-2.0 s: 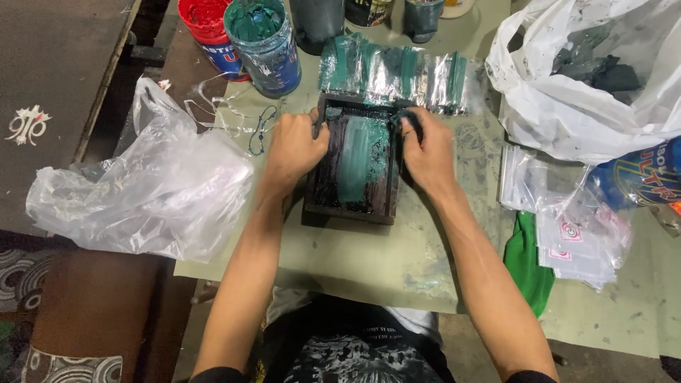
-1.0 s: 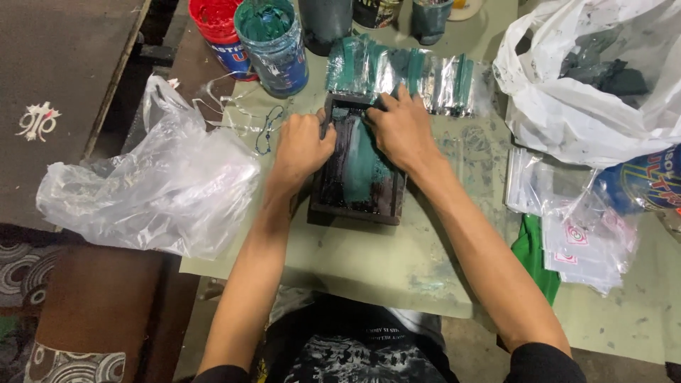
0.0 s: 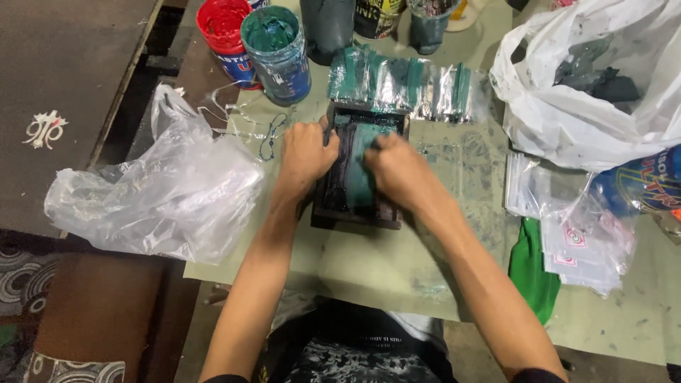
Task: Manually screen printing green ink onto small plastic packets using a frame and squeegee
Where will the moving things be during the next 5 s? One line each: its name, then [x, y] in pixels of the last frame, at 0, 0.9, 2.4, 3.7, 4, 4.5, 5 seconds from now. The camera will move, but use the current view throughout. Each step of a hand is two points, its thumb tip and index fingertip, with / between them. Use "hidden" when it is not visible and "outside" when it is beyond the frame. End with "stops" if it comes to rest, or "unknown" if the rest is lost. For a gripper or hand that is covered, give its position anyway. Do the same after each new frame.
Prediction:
dark wooden screen-printing frame with green ink: [361, 165] [361, 164] [359, 165] [363, 158] [344, 136] [305, 125] [315, 125]
dark green ink-soaked rag: [375, 149] [365, 174] [365, 125] [423, 112] [432, 111] [370, 150] [354, 149]
left hand: [330, 133]/[321, 142] [330, 131]/[320, 142] [330, 133]/[323, 132] [328, 125]/[324, 145] [313, 108]/[310, 95] [291, 100]/[287, 86] [295, 99]/[291, 87]
right hand: [371, 162]/[372, 168] [374, 176]/[365, 179] [361, 133]/[365, 134] [424, 108]/[421, 105] [428, 109]/[423, 108] [370, 158]/[365, 152] [340, 173]/[341, 170]

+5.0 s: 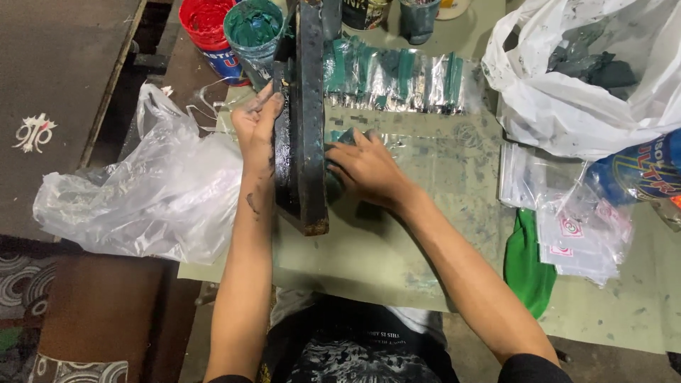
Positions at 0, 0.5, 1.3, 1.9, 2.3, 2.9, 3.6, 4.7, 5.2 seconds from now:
dark wooden screen-printing frame with green ink: [302, 119] [353, 135] [382, 161] stops
dark green ink-soaked rag: [343, 143] [456, 79] [439, 101] [430, 106] [412, 113] [407, 121] [388, 153] [411, 134] [412, 128]
left hand: [280, 93]/[276, 80] [312, 107]/[306, 99] [345, 130]/[337, 126] [344, 135]/[335, 141] [345, 134]/[334, 145] [344, 134]/[335, 134] [344, 133]/[336, 130] stops
right hand: [328, 167]/[330, 164] [465, 84]/[461, 81] [437, 102]/[427, 101] [434, 104]/[424, 102] [401, 125]/[399, 115] [401, 137]/[398, 126] [384, 170]/[380, 170] [405, 150]/[401, 144] [407, 143]/[402, 137]

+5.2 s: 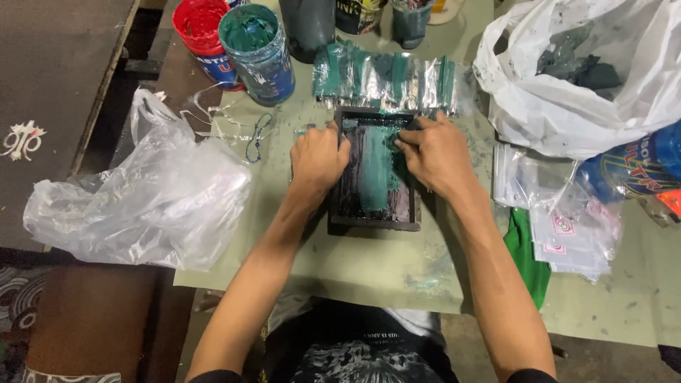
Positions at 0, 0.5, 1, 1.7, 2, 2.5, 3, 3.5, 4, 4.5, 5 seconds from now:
dark wooden screen-printing frame with green ink: [376, 168] [376, 169] [376, 167] [376, 169] [375, 170] [376, 171] [377, 162] [333, 130] [323, 122] [313, 118] [286, 116]
dark green ink-soaked rag: [408, 132] [382, 124] [383, 179] [378, 157] [382, 177] [439, 100] [445, 94] [437, 102] [425, 107] [366, 147] [339, 148]
left hand: [342, 140]/[332, 132] [344, 143]/[331, 131] [343, 144]/[332, 133] [344, 143]/[331, 137] [341, 143]/[331, 135] [340, 142]/[333, 136] [335, 133]/[331, 127] [308, 103]/[302, 92] [302, 102]/[300, 88] [291, 98]/[288, 87] [278, 91]/[280, 82]
right hand: [403, 146]/[398, 141] [380, 139]/[378, 138] [390, 193]/[383, 197] [385, 167]/[377, 164] [395, 191]/[379, 191] [445, 90]/[440, 102] [453, 93]/[444, 100] [438, 91]/[432, 102] [423, 103]/[415, 103] [361, 156]/[361, 158] [329, 165]/[335, 164]

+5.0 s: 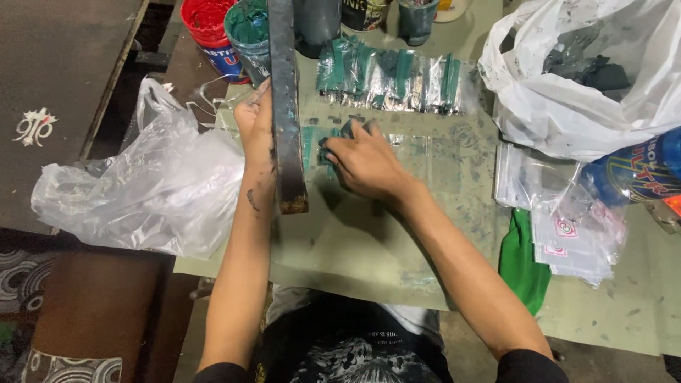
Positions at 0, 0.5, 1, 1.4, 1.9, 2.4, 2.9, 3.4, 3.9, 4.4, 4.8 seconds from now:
dark wooden screen-printing frame with green ink: [286, 106] [291, 106] [381, 148] [378, 157] [374, 160] stops
dark green ink-soaked rag: [338, 140] [332, 131] [454, 97] [440, 101] [429, 111] [410, 117] [391, 112] [379, 135] [388, 138] [380, 117] [378, 167]
left hand: [279, 81]/[281, 73] [279, 79]/[282, 74] [348, 114]/[341, 104] [341, 123]/[332, 114] [341, 127]/[333, 129] stops
right hand: [327, 157]/[334, 156] [326, 149]/[324, 143] [460, 81]/[459, 86] [438, 95]/[433, 98] [425, 109]/[416, 111] [400, 131]/[399, 123] [383, 129]/[380, 124] [380, 147]/[374, 145] [391, 151]/[384, 148] [378, 128]/[373, 129] [384, 179]/[371, 176]

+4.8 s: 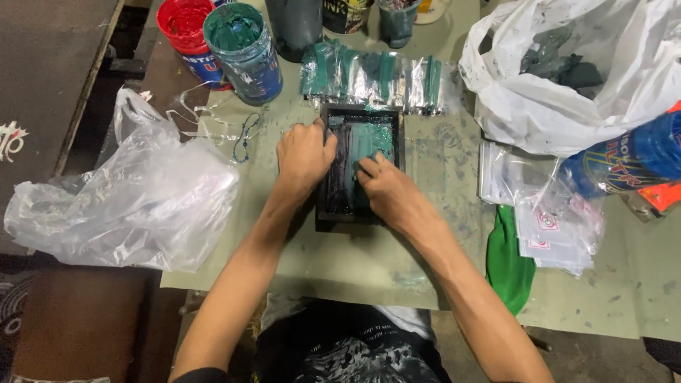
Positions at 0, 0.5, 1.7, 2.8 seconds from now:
dark wooden screen-printing frame with green ink: [361, 164] [363, 164] [234, 128] [365, 136]
dark green ink-soaked rag: [365, 170] [431, 87] [338, 141] [472, 80]
left hand: [328, 135]/[318, 130] [327, 133]/[318, 128] [259, 103]/[261, 100] [331, 104]/[323, 95]
right hand: [372, 181]/[358, 179] [433, 86]/[425, 88] [333, 150]/[327, 139] [488, 81]/[484, 65]

